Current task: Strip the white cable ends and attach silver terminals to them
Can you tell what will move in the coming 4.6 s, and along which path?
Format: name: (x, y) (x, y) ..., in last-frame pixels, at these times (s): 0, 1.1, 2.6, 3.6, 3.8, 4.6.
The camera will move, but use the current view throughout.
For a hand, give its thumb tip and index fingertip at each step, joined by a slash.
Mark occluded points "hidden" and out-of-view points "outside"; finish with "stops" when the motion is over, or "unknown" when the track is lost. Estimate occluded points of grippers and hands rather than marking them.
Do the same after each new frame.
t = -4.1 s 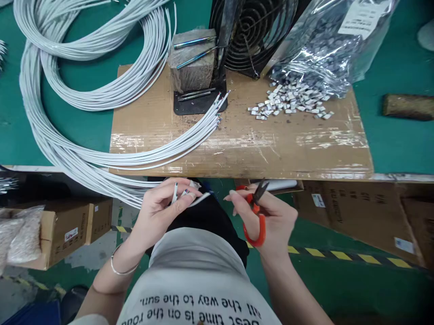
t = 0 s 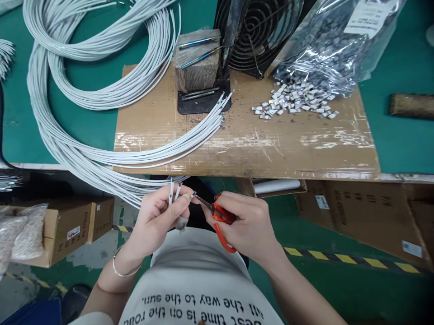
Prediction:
orange-handled scissors: (220, 217) (247, 216) (224, 218) (251, 213) (238, 217) (231, 216)
small bunch of white cables: (174, 193) (177, 190) (177, 200) (180, 196) (183, 198) (186, 205)
left hand: (189, 193)/(194, 201) (195, 191)/(198, 189) (200, 197)/(199, 205) (196, 188)/(204, 198) (201, 193)/(208, 200) (207, 201)/(211, 208)
right hand: (212, 204)/(237, 224) (224, 192)/(251, 218) (210, 209)/(238, 226) (222, 192)/(248, 214) (212, 202)/(238, 217) (218, 207)/(241, 220)

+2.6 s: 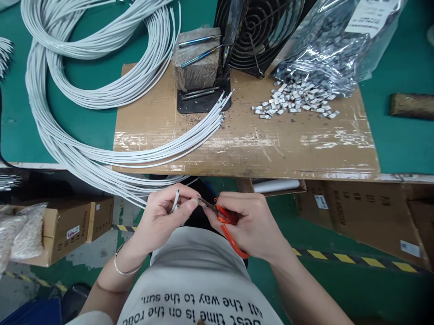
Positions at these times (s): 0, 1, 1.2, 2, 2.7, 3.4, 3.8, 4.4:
orange-handled scissors: (224, 218) (250, 212) (238, 217) (230, 216) (236, 217) (246, 216) (246, 216) (258, 200)
small bunch of white cables: (176, 200) (179, 195) (183, 198) (185, 205) (181, 199) (188, 209) (192, 212) (186, 200)
left hand: (199, 197)/(199, 205) (195, 188)/(204, 198) (201, 193)/(207, 200) (206, 201)/(210, 208) (196, 192)/(204, 213) (210, 203)/(207, 217) (215, 211)/(208, 221) (201, 193)/(201, 210)
right hand: (209, 208)/(238, 226) (221, 192)/(247, 213) (212, 202)/(238, 217) (217, 207)/(240, 220) (218, 204)/(239, 219) (209, 203)/(207, 207) (214, 201)/(213, 214) (224, 188)/(216, 193)

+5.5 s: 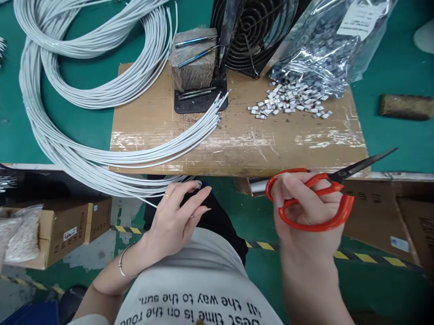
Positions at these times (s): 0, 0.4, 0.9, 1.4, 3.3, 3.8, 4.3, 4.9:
orange-handled scissors: (324, 187) (262, 203) (224, 216) (223, 217) (392, 238) (277, 213) (223, 189) (217, 195)
small bunch of white cables: (170, 190) (183, 194) (187, 199) (190, 202) hidden hidden hidden hidden
thick bundle of white cables: (108, 157) (108, 157) (108, 157) (108, 157) (77, 168) (69, 171) (75, 176) (75, 176)
left hand: (203, 206)/(211, 193) (191, 192)/(194, 202) (194, 198)/(193, 203) (198, 202)/(198, 206) (158, 176)/(150, 179) (217, 197)/(206, 202) (182, 190)/(179, 193) (181, 193)/(177, 199)
right hand: (276, 171)/(288, 200) (229, 191)/(232, 199) (204, 208)/(231, 220) (210, 210)/(237, 224) (326, 217)/(349, 225) (241, 199)/(264, 221) (190, 190)/(193, 186) (182, 196)/(192, 204)

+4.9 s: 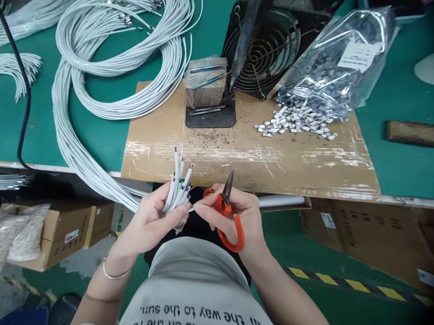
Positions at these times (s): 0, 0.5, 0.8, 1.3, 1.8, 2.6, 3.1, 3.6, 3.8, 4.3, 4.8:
orange-handled scissors: (225, 208) (258, 195) (274, 198) (228, 210) (257, 199) (245, 225) (224, 232) (227, 232) (231, 231) (268, 220) (244, 211)
left hand: (190, 203)/(185, 208) (190, 198)/(190, 208) (192, 194)/(193, 201) (198, 209)/(189, 211) (200, 212)/(183, 216) (199, 205)/(198, 210) (198, 210)/(198, 216) (199, 211)/(198, 218) (199, 208)/(200, 212) (196, 196)/(198, 195) (198, 205)/(196, 205)
right hand: (191, 206)/(200, 215) (226, 185)/(237, 214) (238, 188)/(240, 207) (196, 212)/(198, 203) (227, 184)/(228, 212) (210, 209)/(233, 226) (209, 220)/(238, 235) (214, 219)/(239, 237) (214, 215)/(248, 234) (238, 197)/(260, 226) (213, 206)/(211, 203)

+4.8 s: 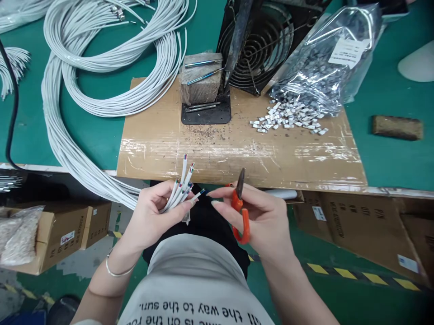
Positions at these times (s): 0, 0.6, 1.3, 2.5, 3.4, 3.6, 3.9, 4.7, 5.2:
orange-handled scissors: (239, 205) (271, 185) (225, 224) (227, 224) (262, 219) (263, 219) (246, 212) (240, 209) (226, 225)
left hand: (195, 201)/(192, 202) (201, 206)/(194, 214) (199, 209)/(199, 212) (200, 201)/(198, 206) (195, 197)/(195, 198) (192, 194)/(193, 196) (196, 200)/(185, 207) (199, 210)/(187, 215) (198, 204)/(198, 208)
right hand: (210, 201)/(208, 199) (228, 182)/(239, 206) (209, 213)/(237, 231) (215, 212)/(245, 227) (238, 196)/(267, 224) (235, 198)/(254, 222) (217, 201)/(215, 206) (212, 197)/(206, 203) (205, 216)/(231, 232)

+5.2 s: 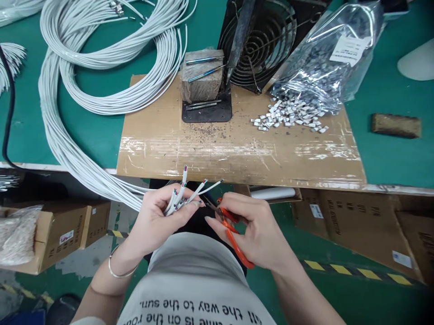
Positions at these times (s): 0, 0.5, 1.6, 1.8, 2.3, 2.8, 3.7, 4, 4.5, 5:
orange-handled scissors: (227, 223) (225, 223) (237, 193) (241, 194) (261, 184) (247, 215) (231, 223) (240, 221) (247, 218) (254, 215)
left hand: (199, 202)/(199, 207) (196, 204)/(197, 208) (201, 209)/(196, 216) (199, 205)/(197, 213) (201, 205)/(193, 214) (201, 200)/(201, 203) (200, 204)/(198, 209) (201, 200)/(202, 205) (192, 193)/(195, 193) (198, 202)/(189, 204)
right hand: (206, 215)/(232, 230) (209, 213)/(237, 232) (197, 190)/(199, 193) (202, 192)/(204, 198) (217, 180)/(228, 198) (212, 199)/(229, 216) (215, 213)/(247, 233) (218, 203)/(258, 227) unknown

